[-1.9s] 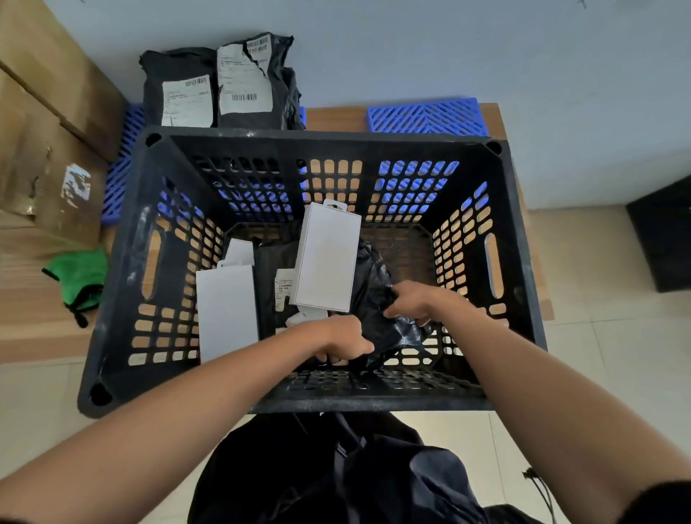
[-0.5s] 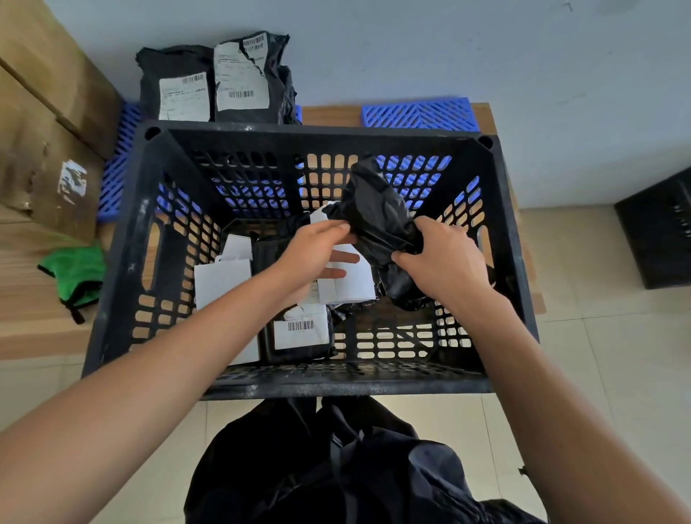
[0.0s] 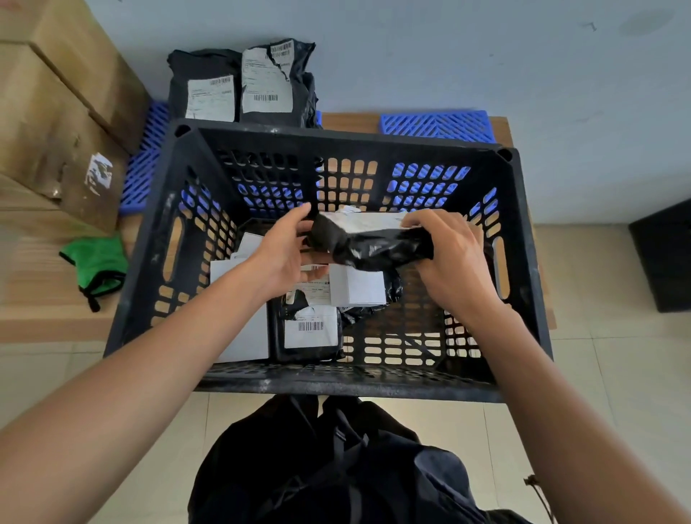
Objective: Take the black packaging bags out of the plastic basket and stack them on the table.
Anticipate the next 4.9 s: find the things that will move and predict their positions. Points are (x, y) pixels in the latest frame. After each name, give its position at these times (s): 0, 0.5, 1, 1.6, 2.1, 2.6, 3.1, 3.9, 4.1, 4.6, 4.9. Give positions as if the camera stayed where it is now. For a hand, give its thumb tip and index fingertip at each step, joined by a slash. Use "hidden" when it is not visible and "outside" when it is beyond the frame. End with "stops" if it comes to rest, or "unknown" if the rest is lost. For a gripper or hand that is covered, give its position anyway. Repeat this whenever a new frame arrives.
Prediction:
black packaging bag with white label: (370, 240) (368, 239) (344, 261) (368, 233) (367, 158) (308, 118) (150, 14) (183, 72) (195, 82) (206, 89) (205, 92)
left hand: (312, 209)/(329, 231) (329, 238)/(327, 212) (321, 241)/(335, 212) (289, 192)/(276, 144) (329, 204)/(306, 154) (279, 170)/(254, 113) (127, 68)/(99, 6) (168, 93)/(168, 72) (183, 109)/(183, 87) (191, 107)/(199, 98) (192, 108)/(200, 103)
right hand: (417, 252)/(404, 228) (427, 245)/(414, 189) (393, 249)/(385, 203) (404, 239)/(407, 210) (399, 174)/(415, 152) (361, 138)/(369, 103) (220, 66)/(223, 5) (239, 99)/(216, 82) (240, 109)/(227, 93) (255, 108)/(242, 110) (254, 109)/(239, 108)

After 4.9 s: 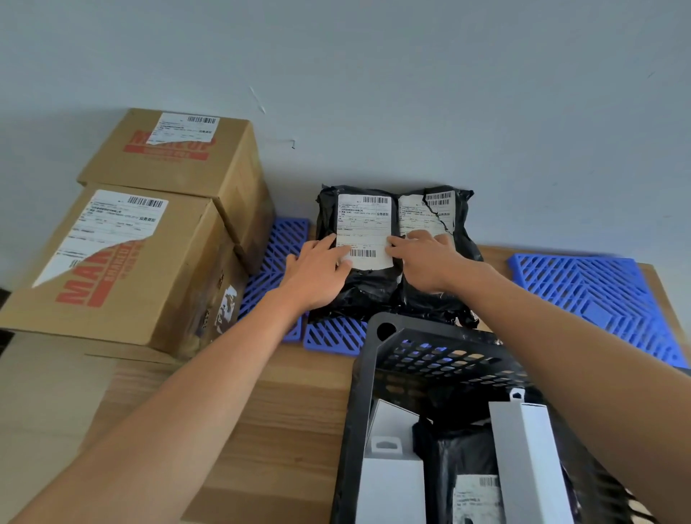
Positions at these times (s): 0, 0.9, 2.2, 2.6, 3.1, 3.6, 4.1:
black packaging bag with white label: (361, 240) (349, 223) stops
black packaging bag with torn label: (464, 481) (464, 481) (465, 510) outside (502, 522) outside (603, 506)
left hand: (348, 257)/(349, 245) (503, 462)/(516, 456) (451, 490)/(464, 490) (455, 492)/(446, 462) outside/(465, 458) outside/(576, 497) outside/(574, 490)
right hand: (414, 263)/(388, 253) (586, 461)/(555, 439) (476, 455)/(467, 419) (494, 479)/(494, 462) (549, 476)/(547, 472) (674, 460)/(664, 444) outside

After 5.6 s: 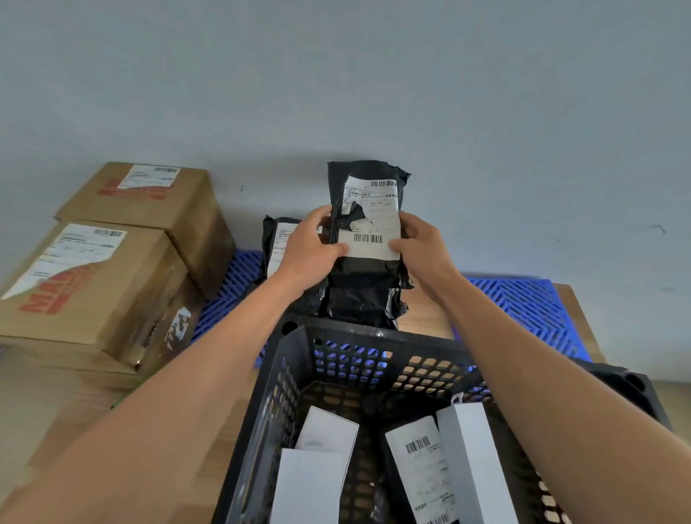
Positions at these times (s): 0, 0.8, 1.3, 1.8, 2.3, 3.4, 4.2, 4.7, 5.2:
black packaging bag with torn label: (367, 221) (365, 245) (367, 244) (373, 252) (416, 311) stops
black packaging bag with creased label: (419, 465) (419, 465) (419, 465) (419, 465) (419, 465) (406, 449) (411, 454) stops
white box with hang tab: (475, 465) (475, 465) (475, 465) (475, 465) (475, 465) (475, 465) (503, 461) (502, 460) (505, 493)
left hand: (346, 250)/(338, 210) (345, 269)/(343, 241) (359, 279)/(358, 266) (368, 272)/(363, 254) (417, 361)/(429, 353) (408, 474)/(396, 459) (414, 485)/(411, 460) (409, 483)/(408, 459) (408, 489)/(411, 461)
right hand: (396, 251)/(382, 216) (385, 261)/(392, 232) (386, 273)/(375, 258) (405, 274)/(392, 257) (481, 376)/(458, 363) (428, 501)/(427, 460) (445, 490)/(441, 451) (459, 488)/(454, 481) (452, 481)/(449, 462)

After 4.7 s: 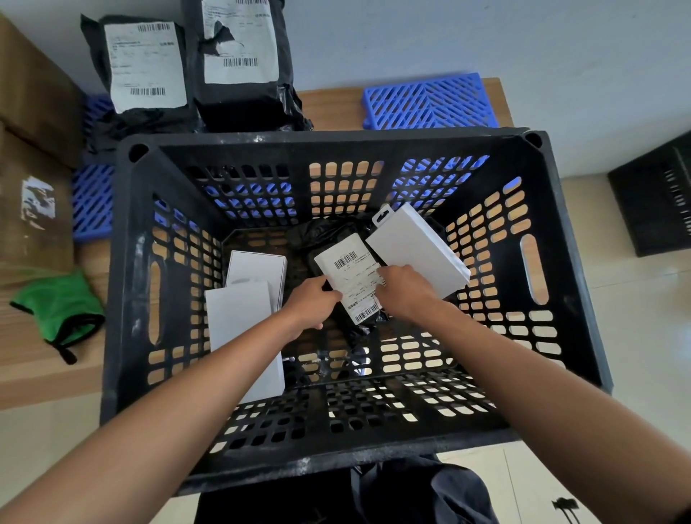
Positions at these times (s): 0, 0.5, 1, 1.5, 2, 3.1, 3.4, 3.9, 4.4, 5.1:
black packaging bag with creased label: (350, 274) (351, 275) (351, 279) (338, 283) (330, 269) (355, 258) (279, 166) (234, 93) outside (135, 56)
white box with hang tab: (419, 252) (414, 267) stops
left hand: (339, 291)/(339, 274) (339, 295)/(342, 274) (330, 291)/(332, 279) (317, 293)/(320, 284) (304, 298)/(304, 276) (322, 259)/(315, 223) (243, 201)/(212, 175) (165, 129)/(135, 63) (35, 3)/outside (98, 79)/(73, 27)
right hand: (384, 284)/(382, 281) (378, 280)/(376, 268) (376, 278)/(374, 282) (368, 284)/(355, 263) (372, 279)/(360, 235) (396, 209)/(359, 169) (368, 200)/(368, 136) (302, 135)/(310, 64) (136, 6)/outside (165, 84)/(163, 56)

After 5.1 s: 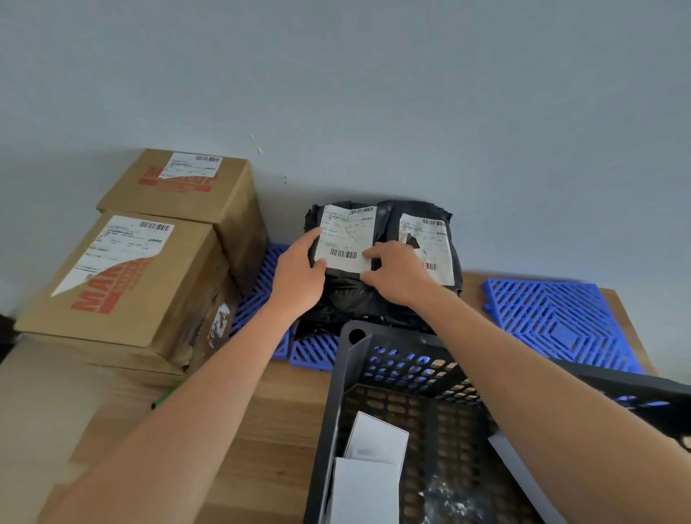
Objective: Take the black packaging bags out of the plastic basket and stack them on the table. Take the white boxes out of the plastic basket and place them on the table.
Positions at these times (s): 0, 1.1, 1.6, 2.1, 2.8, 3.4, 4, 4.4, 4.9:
white box with hang tab: (526, 479) (526, 479) (526, 479) (526, 479) (528, 476) (550, 475) (577, 520) outside outside
left hand: (321, 260)/(318, 227) (345, 261)/(349, 246) (520, 376)/(523, 355) (549, 466)/(547, 455) (539, 497)/(525, 475) (588, 510)/(592, 491) outside outside outside
right hand: (367, 273)/(367, 251) (427, 286)/(408, 270) (590, 376)/(565, 353) (595, 503)/(583, 464) (563, 522)/(562, 469) outside/(613, 482) outside outside outside

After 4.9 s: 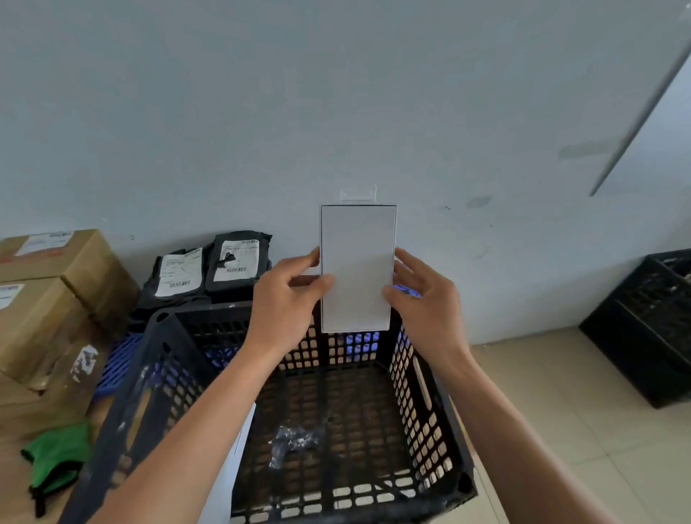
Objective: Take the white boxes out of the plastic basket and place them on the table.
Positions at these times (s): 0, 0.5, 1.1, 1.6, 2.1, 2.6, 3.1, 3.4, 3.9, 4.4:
white box with hang tab: (357, 267) (390, 222) (385, 229) (381, 235) (372, 263) (367, 295) (366, 304) (366, 305) (369, 290) (369, 290)
left hand: (331, 275)/(323, 248) (357, 221)/(378, 221) (349, 220)/(367, 231) (367, 239)/(359, 236) (360, 270)/(354, 257) (361, 304)/(359, 292) (365, 316)/(357, 303) (364, 314)/(354, 304) (364, 236)/(363, 235) (271, 307)/(280, 303)
right hand: (389, 289)/(395, 247) (433, 205)/(409, 221) (417, 207)/(397, 228) (403, 246)/(400, 223) (395, 277)/(384, 250) (389, 307)/(376, 287) (382, 317)/(374, 296) (381, 316)/(374, 298) (393, 265)/(385, 258) (318, 317)/(306, 306)

